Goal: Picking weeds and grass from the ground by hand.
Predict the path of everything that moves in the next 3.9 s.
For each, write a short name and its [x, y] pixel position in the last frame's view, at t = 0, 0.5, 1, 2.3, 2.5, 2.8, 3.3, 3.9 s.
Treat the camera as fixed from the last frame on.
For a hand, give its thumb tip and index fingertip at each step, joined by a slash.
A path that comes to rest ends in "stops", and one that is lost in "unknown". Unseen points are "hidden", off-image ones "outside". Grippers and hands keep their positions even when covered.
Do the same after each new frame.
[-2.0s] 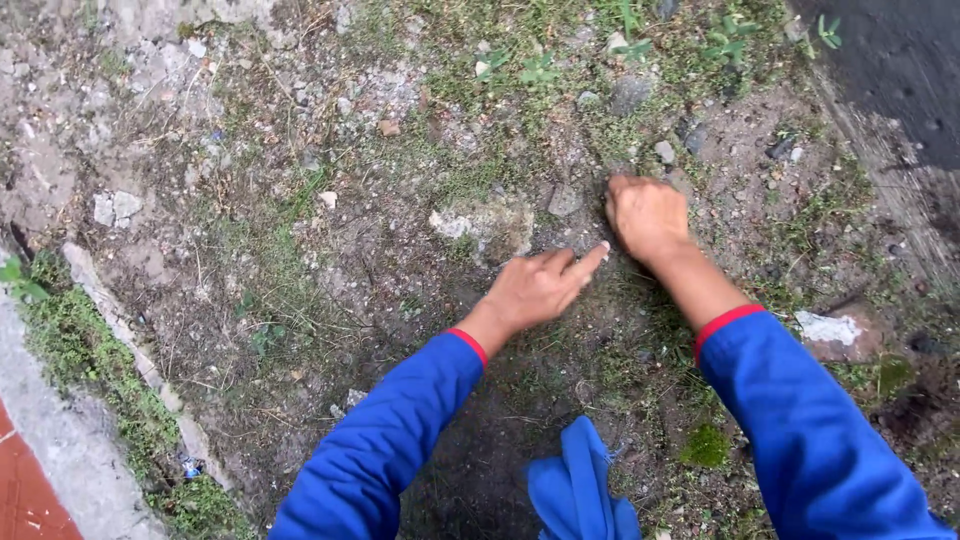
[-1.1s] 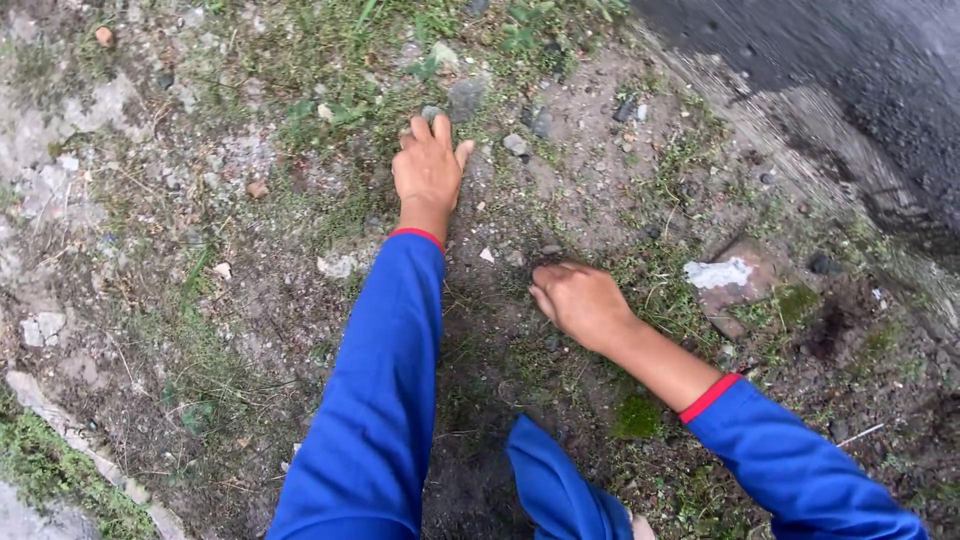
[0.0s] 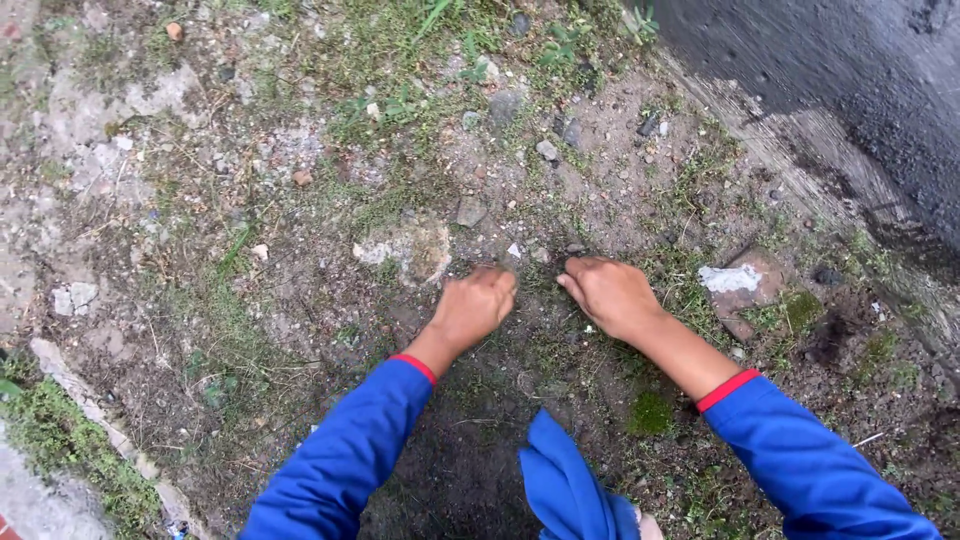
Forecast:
left hand: [512, 291]/[508, 279] [500, 280]/[478, 269] [433, 202]/[389, 182] [481, 263]/[474, 263] [481, 274]/[466, 255] [463, 259]/[451, 243] [452, 228]/[408, 179] [448, 225]/[406, 187]
right hand: [559, 280]/[579, 284] [562, 290]/[573, 275] [574, 304]/[583, 280] [445, 206]/[411, 182] [463, 166]/[424, 140] [460, 150]/[463, 145] [482, 185]/[473, 182] [510, 119]/[507, 111]

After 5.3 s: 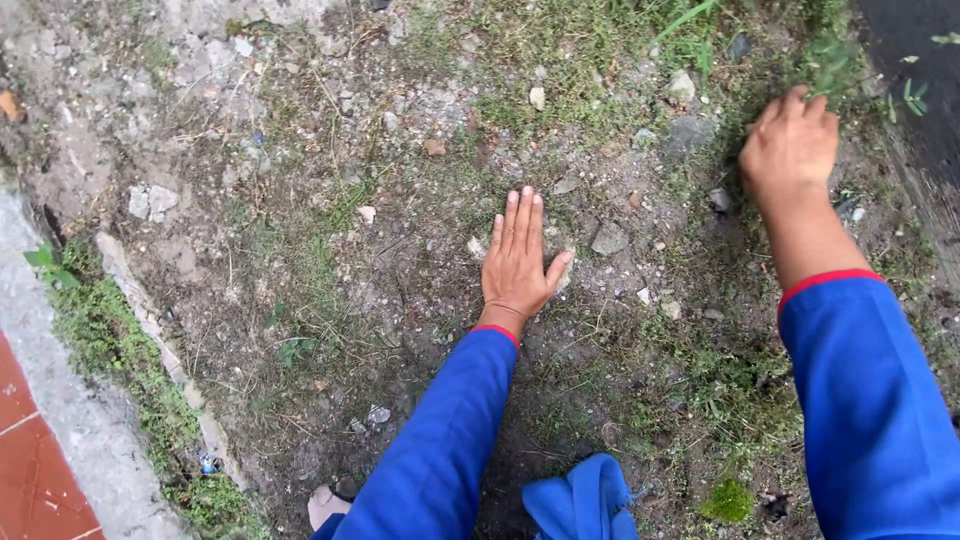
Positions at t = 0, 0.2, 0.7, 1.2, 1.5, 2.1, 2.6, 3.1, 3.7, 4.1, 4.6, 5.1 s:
dark round stone: hidden hidden hidden hidden hidden hidden hidden hidden hidden hidden [775, 126] [763, 265]
small leafy weed: [828, 63] [833, 68] [804, 76] [804, 76] [804, 76] [867, 73] [847, 192] hidden hidden hidden hidden hidden
right hand: [767, 124]/[795, 105] [777, 122]/[790, 125] [781, 202]/[773, 196] [760, 158]/[756, 105] [759, 122]/[764, 66] [844, 117]/[855, 120] [791, 225]/[801, 229] [824, 160]/[842, 100] [817, 204]/[829, 216] [758, 184]/[787, 112] [768, 150]/[766, 144] [741, 277]/[732, 262]

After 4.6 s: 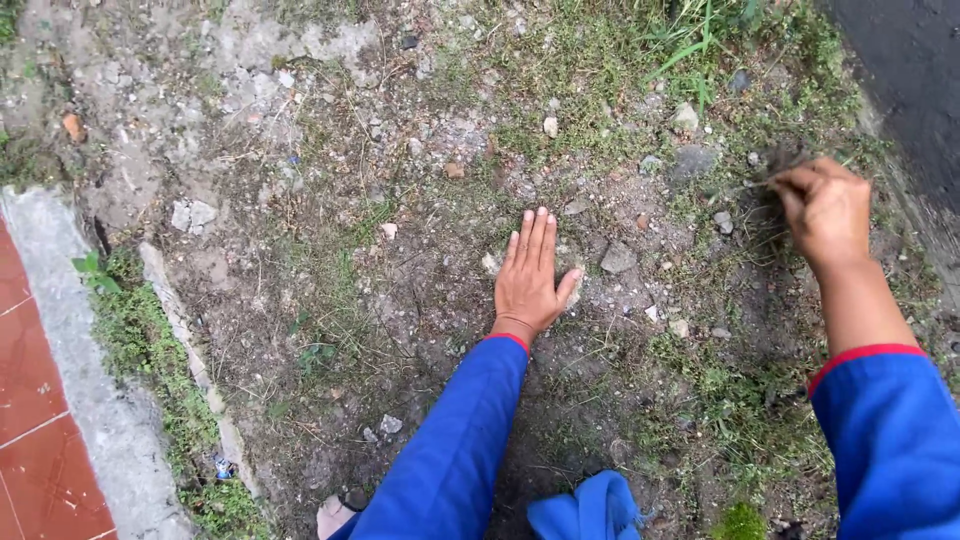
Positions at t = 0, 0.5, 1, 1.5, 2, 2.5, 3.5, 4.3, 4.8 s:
dark round stone: [786, 159] [776, 285] [738, 364] stops
flat gray shard: hidden hidden hidden hidden hidden hidden hidden [486, 411] [579, 452]
left hand: [579, 266]/[547, 214] [584, 270]/[551, 214] [566, 303]/[541, 233] [458, 310]/[433, 263] [462, 363]/[413, 360] [421, 341]/[420, 343] [333, 314]/[327, 316] [401, 348]/[371, 309] [411, 319]/[406, 318]
right hand: [783, 184]/[779, 177] [757, 304]/[748, 289] [709, 383]/[701, 353] [671, 363]/[673, 341] [662, 376]/[655, 351] [644, 379]/[634, 358] [484, 370]/[456, 346] [521, 360]/[523, 371] [627, 386]/[637, 399]

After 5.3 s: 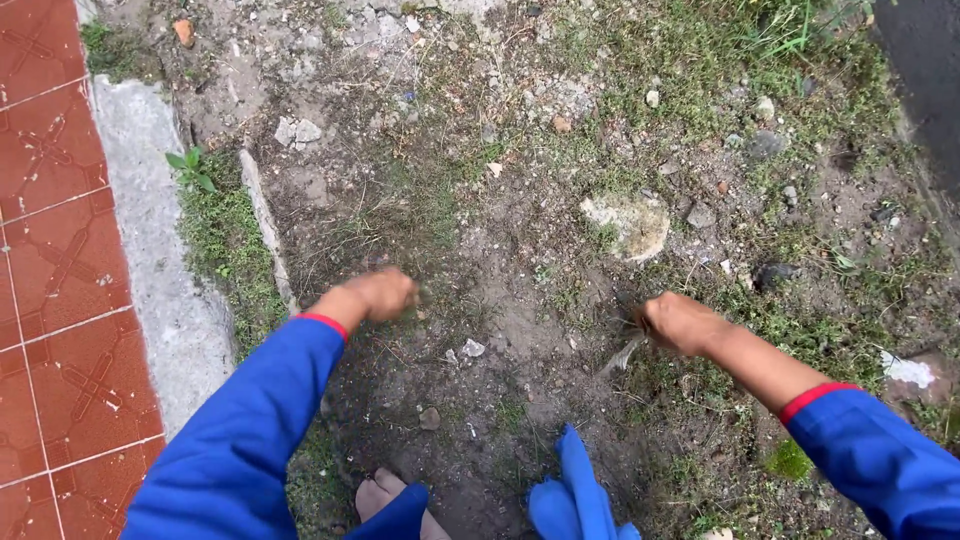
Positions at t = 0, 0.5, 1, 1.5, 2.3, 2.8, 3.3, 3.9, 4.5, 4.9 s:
left hand: [412, 305]/[408, 305] [495, 376]/[489, 371] [554, 266]/[547, 223] [559, 258]/[536, 240] [594, 304]/[583, 297] [596, 200]/[575, 181] [564, 200]/[568, 190] [570, 174]/[553, 173] [523, 179]/[525, 176] [485, 174]/[450, 169]
right hand: [656, 324]/[656, 331] [587, 273]/[559, 233] [588, 249]/[574, 246] [626, 296]/[622, 306] [602, 238]/[587, 224] [625, 271]/[613, 265] [641, 222]/[648, 195] [649, 196]/[644, 195] [653, 230]/[653, 226] [654, 238]/[650, 232]

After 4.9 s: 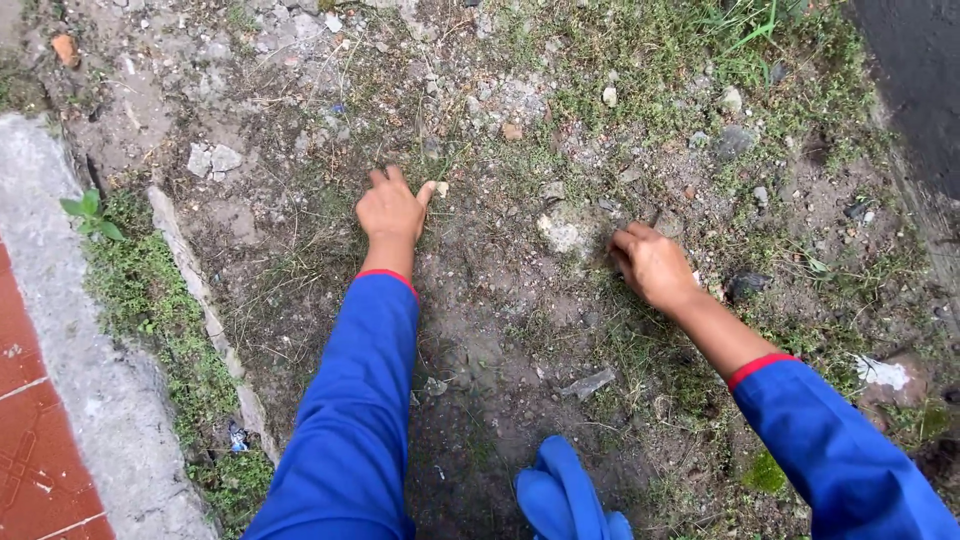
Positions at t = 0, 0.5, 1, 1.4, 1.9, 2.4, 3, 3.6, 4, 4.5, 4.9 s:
left hand: [430, 182]/[389, 176] [406, 187]/[406, 182] [447, 206]/[443, 208] [508, 250]/[502, 254] [447, 155]/[443, 150] [459, 202]/[460, 205] [522, 301]/[547, 264] [395, 230]/[350, 208] [361, 235]/[362, 232] [453, 329]/[457, 328] [409, 312]/[371, 249]
right hand: [620, 253]/[616, 245] [627, 259]/[623, 253] [578, 256]/[582, 244] [510, 221]/[515, 212] [536, 236]/[542, 221] [539, 236]/[543, 225] [589, 243]/[597, 259] [589, 297]/[599, 277] [594, 295]/[606, 287] [593, 297]/[602, 288] [591, 304]/[601, 286]

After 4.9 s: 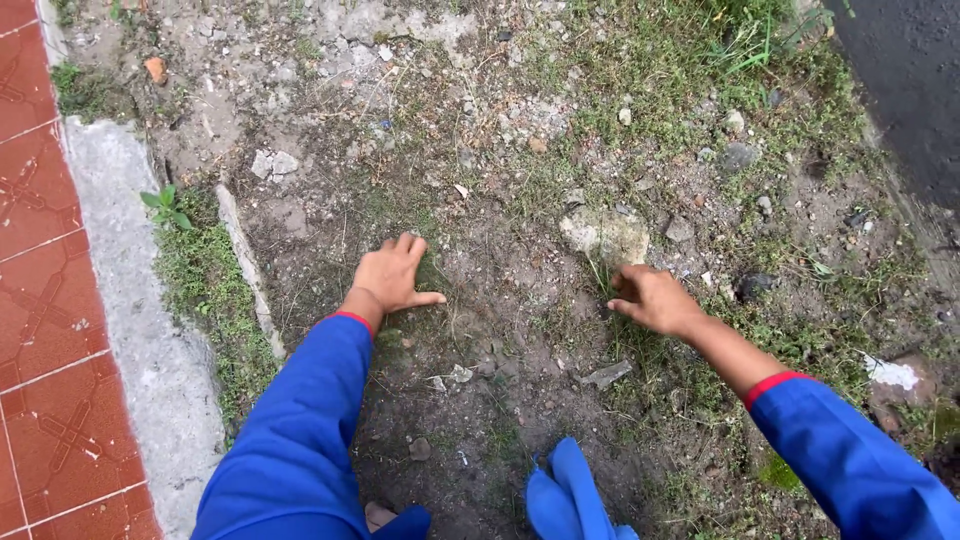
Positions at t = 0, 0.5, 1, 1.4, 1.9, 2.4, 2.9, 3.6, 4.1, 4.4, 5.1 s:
tuft of green weeds: hidden hidden hidden [199, 231] [199, 231] [199, 231] [199, 231] [254, 233] [279, 226] [293, 222] [322, 213]
clump of small-leaved weeds: hidden hidden hidden hidden hidden hidden [303, 254] [303, 254] [304, 259] [347, 280] [353, 293]
left hand: [445, 301]/[415, 246] [435, 298]/[432, 302] [365, 299]/[361, 292] [277, 298]/[239, 273] [308, 288]/[294, 255] [312, 286]/[312, 281] [322, 267]/[319, 262] [319, 267]/[312, 244] [303, 277]/[304, 258] [340, 283]/[337, 271] [304, 302]/[304, 290]
right hand: [608, 301]/[616, 287] [506, 311]/[506, 274] [374, 321]/[352, 276] [364, 312]/[347, 269] [352, 303]/[339, 264] [341, 297]/[332, 261] [301, 229]/[266, 186] [344, 220]/[338, 220] [307, 239]/[284, 213] [307, 220]/[302, 220] [334, 272]/[315, 247]

